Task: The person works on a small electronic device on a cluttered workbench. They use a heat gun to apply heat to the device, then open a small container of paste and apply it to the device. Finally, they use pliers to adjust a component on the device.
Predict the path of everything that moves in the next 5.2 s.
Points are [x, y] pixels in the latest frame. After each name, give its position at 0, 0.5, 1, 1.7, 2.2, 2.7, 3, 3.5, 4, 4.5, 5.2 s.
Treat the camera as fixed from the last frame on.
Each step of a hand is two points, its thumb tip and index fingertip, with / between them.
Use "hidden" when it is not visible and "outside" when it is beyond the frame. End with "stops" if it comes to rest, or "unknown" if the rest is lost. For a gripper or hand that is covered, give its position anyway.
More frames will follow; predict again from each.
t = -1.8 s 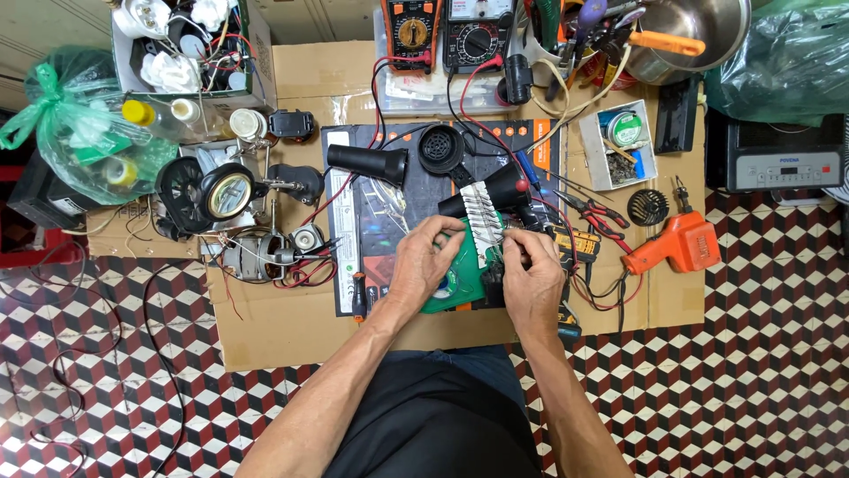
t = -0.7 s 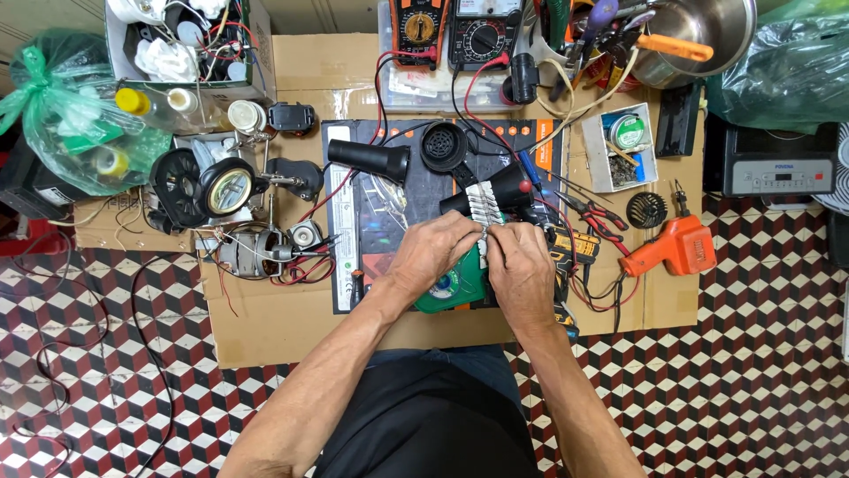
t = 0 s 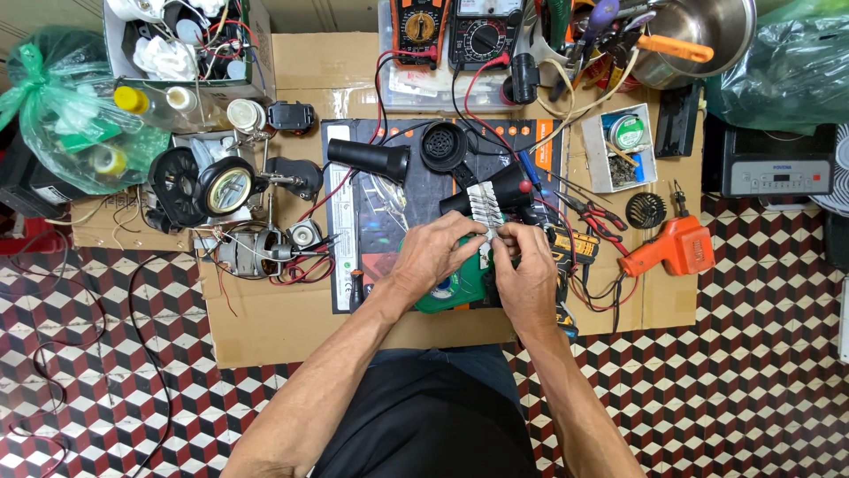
left hand: [481, 242]/[481, 230] [481, 242]/[481, 231] [482, 243]/[482, 234] [479, 243]/[481, 232] [481, 239]/[480, 232] [481, 238]/[480, 231] [478, 245]/[478, 229] [485, 243]/[484, 230] [491, 243]/[486, 235] [487, 247]/[486, 237] [477, 262]/[468, 240]
right hand: [495, 241]/[504, 231] [492, 243]/[496, 229] [493, 243]/[496, 232] [492, 242]/[495, 232] [490, 242]/[492, 234] [490, 242]/[493, 234] [522, 238]/[522, 229] [506, 247]/[509, 238] [506, 248]/[503, 234] [504, 250]/[501, 236] [500, 261]/[508, 240]

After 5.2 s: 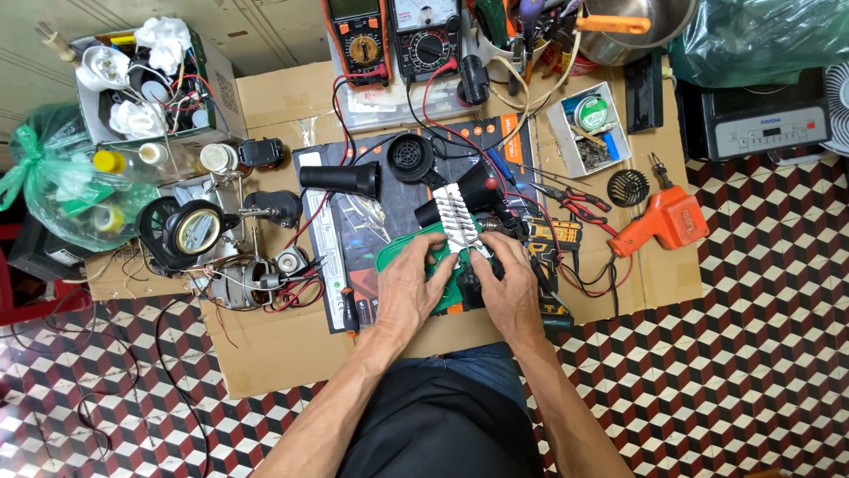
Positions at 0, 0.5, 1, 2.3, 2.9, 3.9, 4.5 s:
left hand: [453, 260]/[441, 239] [470, 273]/[437, 224] [470, 270]/[426, 219] [466, 245]/[454, 218] [466, 243]/[453, 218] [464, 233]/[453, 216] [466, 234]/[454, 211]
right hand: [476, 255]/[483, 234] [474, 253]/[479, 227] [471, 254]/[475, 237] [498, 240]/[487, 232] [489, 233]/[481, 232] stops

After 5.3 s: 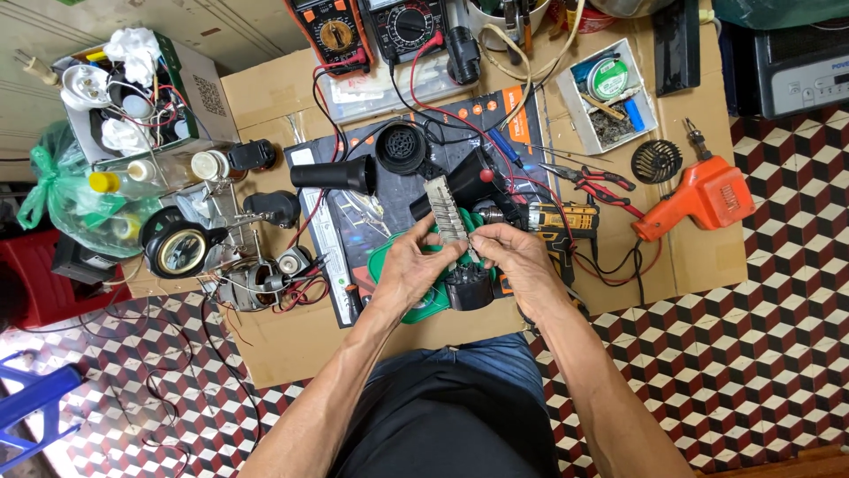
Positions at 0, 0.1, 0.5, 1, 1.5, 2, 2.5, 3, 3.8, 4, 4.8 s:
hair dryer heating element with black motor end: [451, 227] [451, 227] [451, 227] [450, 227] [448, 227] [451, 231] [456, 236] [438, 246] [442, 229] [439, 219] [443, 226]
red and black needle-nose pliers: [593, 182] [593, 182] [593, 182] [593, 182] [593, 182] [593, 182] [593, 182] [575, 178] [583, 172] [604, 180] [510, 286]
left hand: [462, 248]/[440, 210] [463, 248]/[440, 209] [462, 248]/[441, 208] [461, 248]/[443, 209] [459, 246]/[441, 210] [427, 224]/[439, 215] [417, 235]/[407, 209] [461, 300]/[440, 278] [485, 254]/[426, 237] [474, 237]/[427, 232] [468, 245]/[428, 223]
right hand: [477, 241]/[470, 238] [477, 242]/[471, 239] [477, 242]/[471, 240] [475, 243]/[470, 241] [475, 245]/[470, 241] [470, 240]/[469, 243] [507, 228]/[496, 229] [582, 197]/[585, 177] [585, 192]/[590, 175] [595, 208]/[581, 197] [514, 293]/[501, 311]

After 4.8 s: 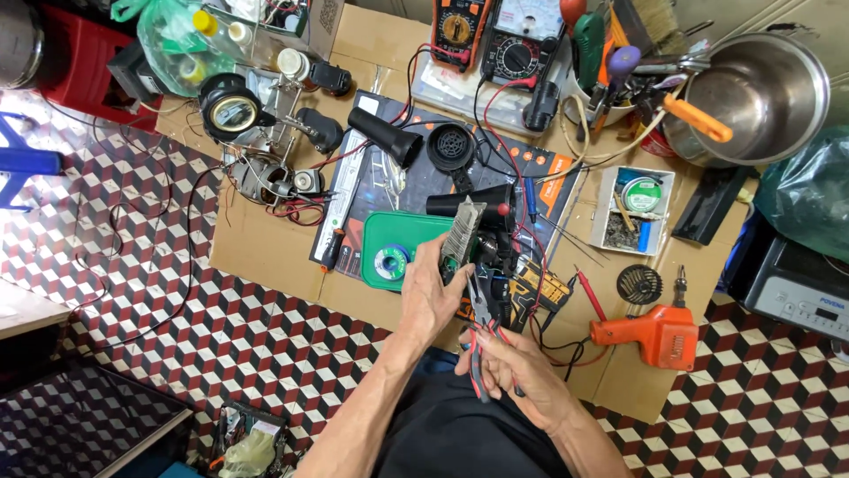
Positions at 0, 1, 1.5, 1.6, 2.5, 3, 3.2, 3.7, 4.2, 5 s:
red and black needle-nose pliers: [483, 325] [475, 311] [478, 303] [478, 303] [479, 302] [476, 314] [480, 312] [505, 286] [494, 251] [494, 241]
left hand: [470, 270]/[448, 232] [465, 267]/[445, 242] [462, 268]/[445, 243] [462, 268]/[445, 243] [466, 269]/[448, 242] [473, 270]/[447, 244] [474, 271]/[447, 244] [466, 268]/[447, 241] [461, 268]/[443, 241] [460, 274]/[453, 248]
right hand: [486, 332]/[465, 341] [483, 311]/[462, 326] [481, 301]/[465, 323] [482, 301]/[467, 323] [483, 302]/[467, 325] [477, 319]/[471, 342] [481, 314]/[471, 336] [502, 305]/[510, 319] [479, 270]/[482, 261] [471, 260]/[478, 255]

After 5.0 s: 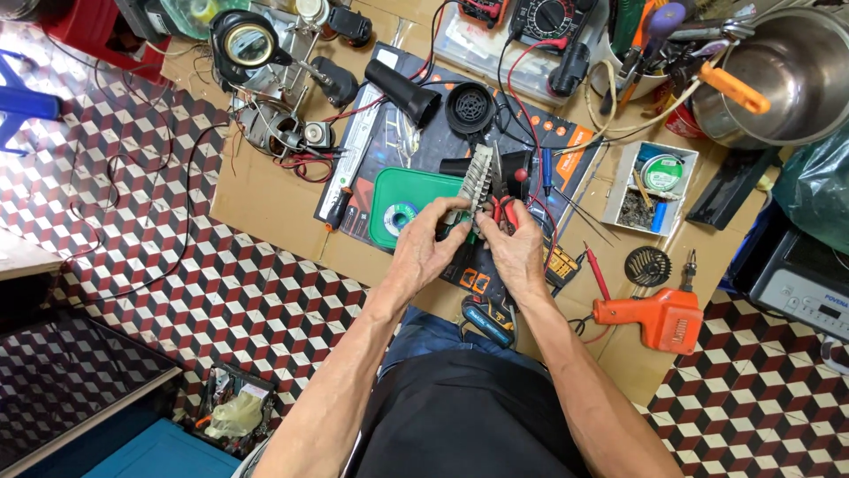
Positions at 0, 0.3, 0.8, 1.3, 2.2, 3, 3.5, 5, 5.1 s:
red and black needle-nose pliers: [501, 202] [505, 201] [507, 200] [508, 199] [510, 198] [507, 264] [502, 264] stops
right hand: [478, 217]/[485, 213] [482, 218]/[487, 213] [488, 216]/[489, 211] [488, 215]/[489, 210] [489, 214]/[490, 208] [502, 274]/[494, 281] [501, 276]/[485, 283] [511, 264]/[497, 278] [512, 263]/[497, 278]

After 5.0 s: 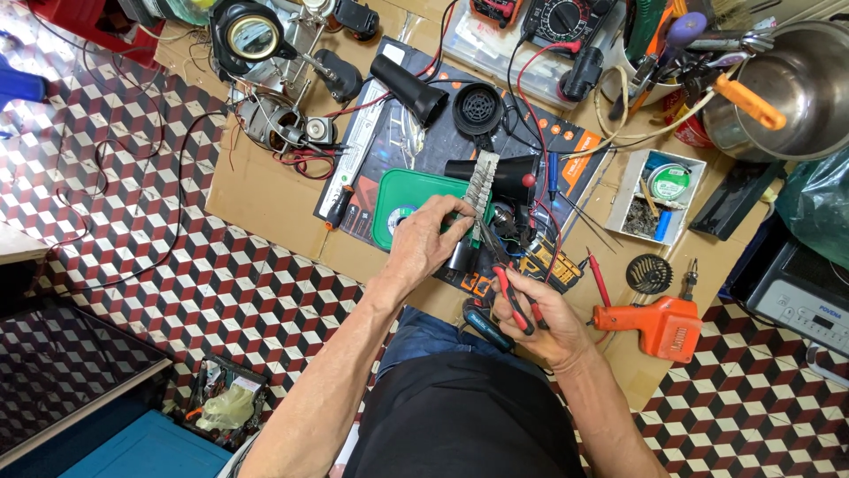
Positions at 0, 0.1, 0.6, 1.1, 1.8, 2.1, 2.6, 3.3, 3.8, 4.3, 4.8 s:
red and black needle-nose pliers: [505, 271] [505, 270] [507, 271] [594, 269] [595, 233] stops
left hand: [470, 223]/[469, 212] [470, 223]/[468, 212] [474, 224]/[471, 214] [476, 224]/[469, 208] [484, 228]/[458, 191] [482, 230]/[464, 198] [480, 231]/[465, 198] [481, 234]/[465, 193] [480, 232]/[475, 216] stops
right hand: [514, 273]/[500, 287] [515, 272]/[500, 286] [517, 273]/[501, 286] [587, 273]/[571, 281] [589, 235]/[604, 234] [512, 218]/[515, 213] [488, 217]/[492, 217] [489, 220]/[488, 215] [488, 221]/[491, 217] [492, 220]/[498, 216] [495, 223]/[499, 215]

